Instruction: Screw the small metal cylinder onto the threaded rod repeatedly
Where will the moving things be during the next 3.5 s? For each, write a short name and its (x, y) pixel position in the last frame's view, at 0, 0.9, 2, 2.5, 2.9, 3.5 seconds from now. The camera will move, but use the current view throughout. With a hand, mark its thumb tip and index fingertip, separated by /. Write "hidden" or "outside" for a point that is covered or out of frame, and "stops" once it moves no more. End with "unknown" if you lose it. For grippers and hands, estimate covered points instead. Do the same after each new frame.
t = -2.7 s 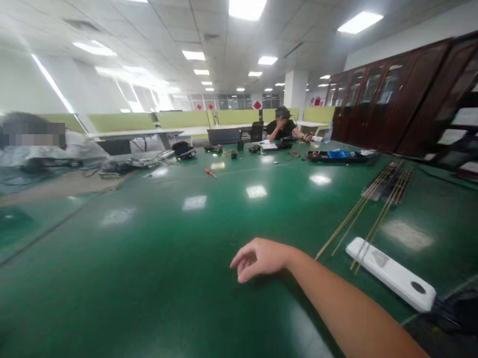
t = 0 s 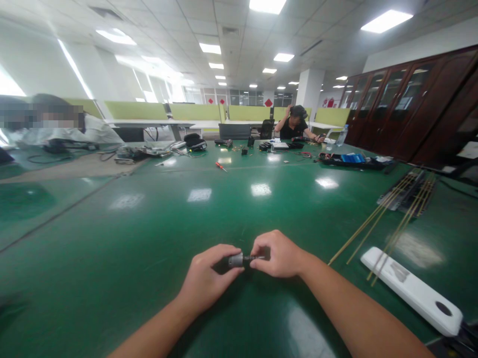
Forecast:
small metal cylinder with black threaded rod: (240, 261) (238, 259) (237, 254) stops
left hand: (240, 265)/(240, 254) (237, 263)/(237, 251) (235, 261)/(234, 248) stops
right hand: (253, 266)/(254, 263) (255, 263)/(257, 260) (257, 259)/(258, 257) (257, 258)/(260, 256) stops

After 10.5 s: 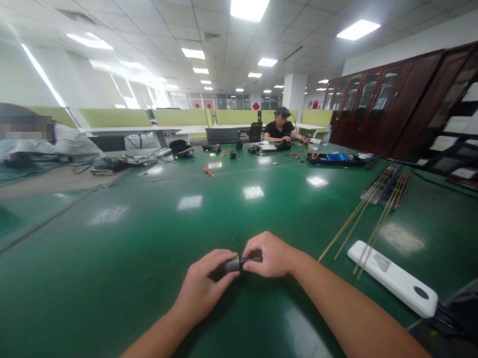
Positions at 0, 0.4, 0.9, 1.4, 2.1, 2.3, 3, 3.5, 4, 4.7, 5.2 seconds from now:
left hand: (234, 272)/(237, 259) (234, 272)/(236, 258) (233, 271)/(235, 257) (233, 272)/(235, 258) (232, 272)/(234, 258) (232, 272)/(234, 257) (231, 271)/(233, 257) (230, 270)/(231, 255) (228, 269)/(229, 255) stops

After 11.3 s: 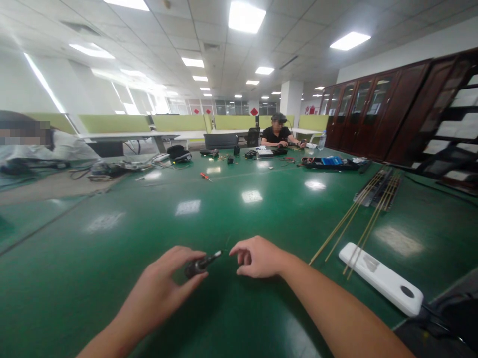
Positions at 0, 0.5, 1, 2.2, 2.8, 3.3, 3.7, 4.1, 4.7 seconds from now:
small metal cylinder with black threaded rod: (200, 265) (216, 268) (220, 274) stops
left hand: (202, 277)/(204, 261) (214, 277)/(214, 262) (218, 282)/(219, 267) (219, 281)/(220, 268) (218, 281)/(220, 267) stops
right hand: (236, 278)/(229, 259) (231, 289)/(224, 261) (229, 283)/(225, 269) (228, 281)/(225, 273) stops

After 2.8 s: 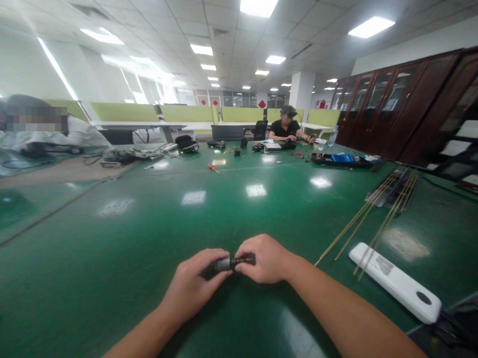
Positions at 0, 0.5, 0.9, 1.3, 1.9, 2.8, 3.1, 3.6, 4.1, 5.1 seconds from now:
small metal cylinder with black threaded rod: (228, 264) (228, 264) (227, 264) (227, 264) (226, 263) (225, 261) (225, 260) (224, 259) (222, 258) (220, 256)
left hand: (227, 271)/(228, 258) (226, 271)/(228, 258) (226, 271)/(228, 258) (226, 271)/(227, 257) (224, 270)/(225, 256) (223, 268)/(223, 255) (222, 267)/(222, 253) (222, 267)/(221, 253) stops

